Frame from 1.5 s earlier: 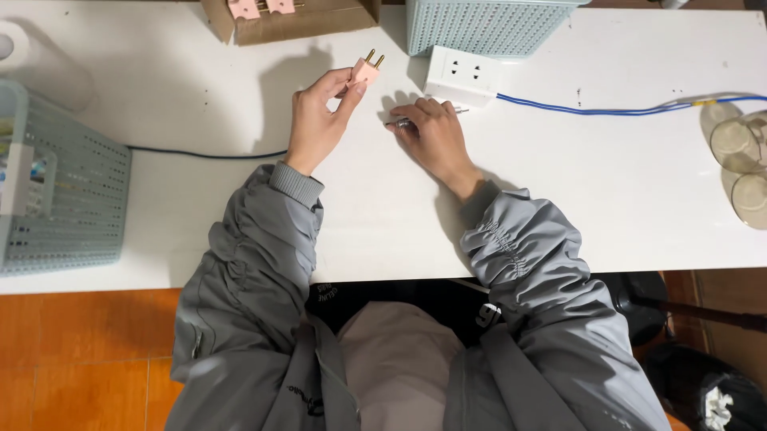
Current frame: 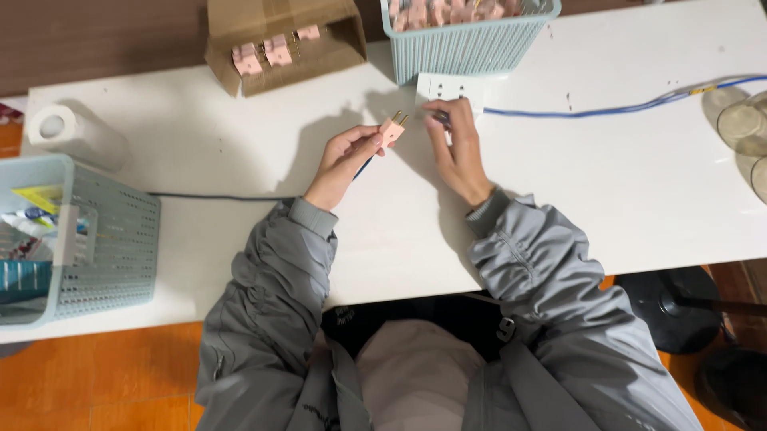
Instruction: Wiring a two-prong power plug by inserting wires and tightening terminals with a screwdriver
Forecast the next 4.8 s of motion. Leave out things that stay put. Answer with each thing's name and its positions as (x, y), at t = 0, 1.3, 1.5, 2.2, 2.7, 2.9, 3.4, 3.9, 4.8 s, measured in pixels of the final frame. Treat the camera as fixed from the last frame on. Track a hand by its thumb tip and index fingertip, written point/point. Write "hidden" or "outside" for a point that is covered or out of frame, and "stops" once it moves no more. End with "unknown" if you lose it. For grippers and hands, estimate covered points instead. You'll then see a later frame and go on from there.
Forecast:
pink two-prong plug with cord: (391, 131) (371, 112) (378, 113) (381, 117) (378, 117) (381, 116) (378, 114) (380, 115) (373, 115)
clear-handled screwdriver: (442, 117) (416, 133) (414, 129) (421, 137) (420, 135) (414, 132) (414, 131) (420, 135) (407, 137)
left hand: (381, 135)/(387, 129) (362, 121)/(367, 112) (374, 127)/(370, 115) (378, 131)/(372, 122) (377, 132)/(371, 121) (378, 132)/(372, 120) (378, 132)/(371, 121) (377, 132)/(371, 122) (370, 128)/(367, 122)
right hand: (426, 117)/(428, 103) (417, 135)/(414, 130) (424, 129)/(420, 131) (413, 142)/(422, 130) (416, 137)/(421, 132) (416, 135)/(417, 131) (414, 136)/(416, 130) (413, 139)/(419, 129) (411, 142)/(408, 146)

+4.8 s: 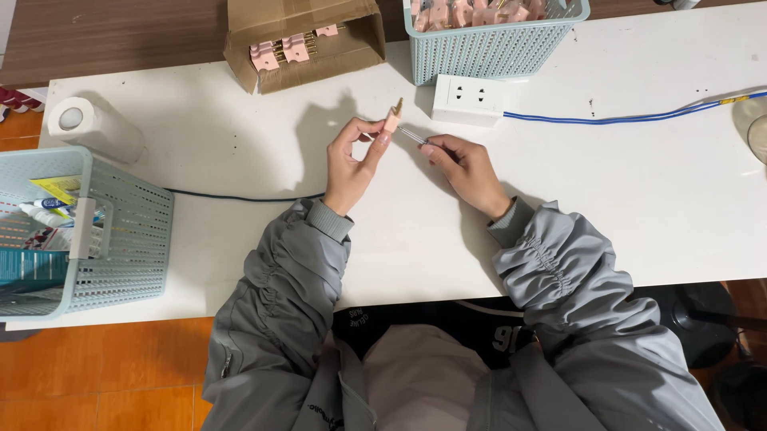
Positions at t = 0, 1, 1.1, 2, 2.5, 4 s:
clear-handled screwdriver: (424, 142) (432, 165) (430, 162) (435, 141) stops
right hand: (428, 148)/(425, 152) (436, 158)/(424, 172) (434, 156)/(423, 172) (433, 142)/(433, 144) (434, 151)/(437, 144) (434, 150)/(439, 143)

